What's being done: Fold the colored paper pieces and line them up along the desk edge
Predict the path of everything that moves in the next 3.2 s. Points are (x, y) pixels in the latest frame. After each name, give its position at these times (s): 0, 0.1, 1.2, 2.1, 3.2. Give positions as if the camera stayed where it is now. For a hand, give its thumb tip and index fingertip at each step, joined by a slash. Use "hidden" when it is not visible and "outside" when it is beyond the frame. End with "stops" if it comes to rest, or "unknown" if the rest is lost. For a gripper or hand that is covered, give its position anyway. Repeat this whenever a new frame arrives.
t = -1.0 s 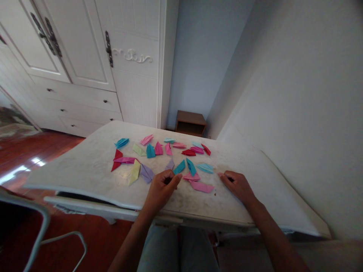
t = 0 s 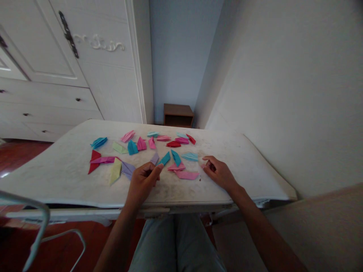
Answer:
light blue folded paper: (191, 157) (191, 157) (207, 151) (200, 164) (245, 140)
left hand: (162, 166)/(157, 179) (162, 166)/(157, 179) (165, 163)/(162, 175) (199, 166)/(196, 164) (201, 168)/(198, 169)
right hand: (203, 166)/(202, 161) (203, 166)/(202, 158) (213, 151)/(209, 158) (208, 169)/(203, 172) (247, 140)/(245, 144)

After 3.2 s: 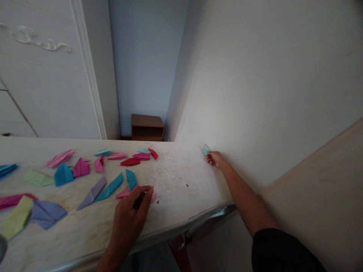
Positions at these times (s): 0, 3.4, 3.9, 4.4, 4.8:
right hand: (207, 151)/(206, 154) (201, 155)/(199, 153) stops

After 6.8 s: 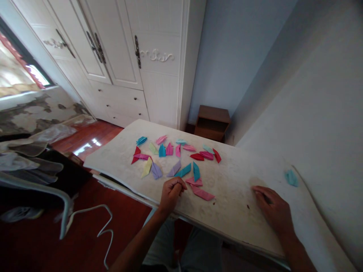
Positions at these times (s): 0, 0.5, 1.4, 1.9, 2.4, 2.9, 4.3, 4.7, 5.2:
lavender folded paper: (157, 171) (157, 171) (157, 174) (154, 173) (167, 171) (207, 173) (293, 171) (278, 171) (282, 174)
left hand: (180, 185)/(184, 190) (148, 167)/(147, 163) (162, 179)/(159, 173) (158, 181)/(155, 170) (162, 180)/(165, 162) (207, 190)/(202, 170) (302, 172)/(289, 169) (282, 168)/(274, 167) (282, 175)/(284, 172)

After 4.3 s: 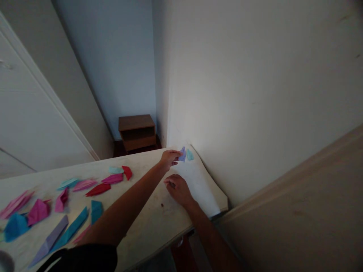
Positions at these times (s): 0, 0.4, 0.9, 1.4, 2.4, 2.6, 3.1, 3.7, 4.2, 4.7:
left hand: (185, 153)/(180, 154) (184, 153)/(180, 155) (184, 159)/(185, 155) (186, 159)/(187, 155) (188, 159)/(189, 150) (186, 158)/(186, 150) (184, 160)/(182, 146) (167, 178)/(167, 168) (97, 260)/(100, 240) outside
right hand: (169, 184)/(162, 184) (169, 184)/(162, 182) (169, 184)/(163, 183) (169, 183)/(164, 183) (169, 183)/(163, 182) (169, 183)/(163, 182) (169, 183)/(163, 183) (168, 187)/(164, 187) (166, 191)/(164, 189) (142, 196)/(139, 186)

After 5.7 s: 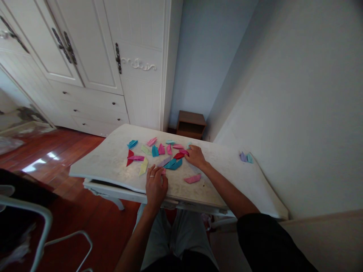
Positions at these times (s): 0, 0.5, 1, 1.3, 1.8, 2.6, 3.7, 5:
magenta folded paper: (184, 153) (190, 151) (212, 159) (209, 169) (212, 171) (232, 151) (234, 153) (236, 155)
left hand: (163, 175)/(166, 169) (164, 175)/(167, 169) (189, 172)/(188, 166) (210, 166)/(208, 166) (212, 169)/(207, 165) (214, 179)/(212, 181) (212, 177)/(211, 179) (210, 179)/(210, 181)
right hand: (185, 155)/(186, 153) (192, 154)/(192, 151) (216, 158)/(207, 161) (212, 167)/(205, 173) (215, 172)/(211, 171) (234, 151)/(233, 151) (227, 159)/(228, 154) (229, 160)/(227, 158)

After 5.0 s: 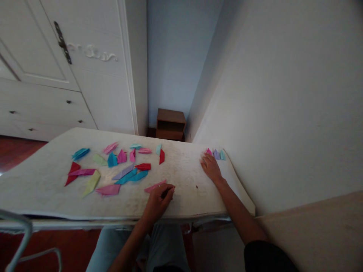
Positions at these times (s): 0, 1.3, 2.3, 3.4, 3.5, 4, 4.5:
red folded paper: (143, 166) (144, 169) (170, 187) (184, 173) (185, 172) (201, 152) (201, 153)
left hand: (174, 190)/(175, 190) (141, 171)/(141, 167) (166, 182)/(165, 166) (185, 173)/(183, 176) (185, 171)/(184, 174) (202, 151)/(200, 152) (201, 151)/(198, 151)
right hand: (201, 161)/(200, 158) (169, 192)/(164, 186) (171, 192)/(167, 186) (181, 187)/(176, 191) (179, 188)/(174, 191) (172, 194)/(169, 194) (172, 193)/(170, 193)

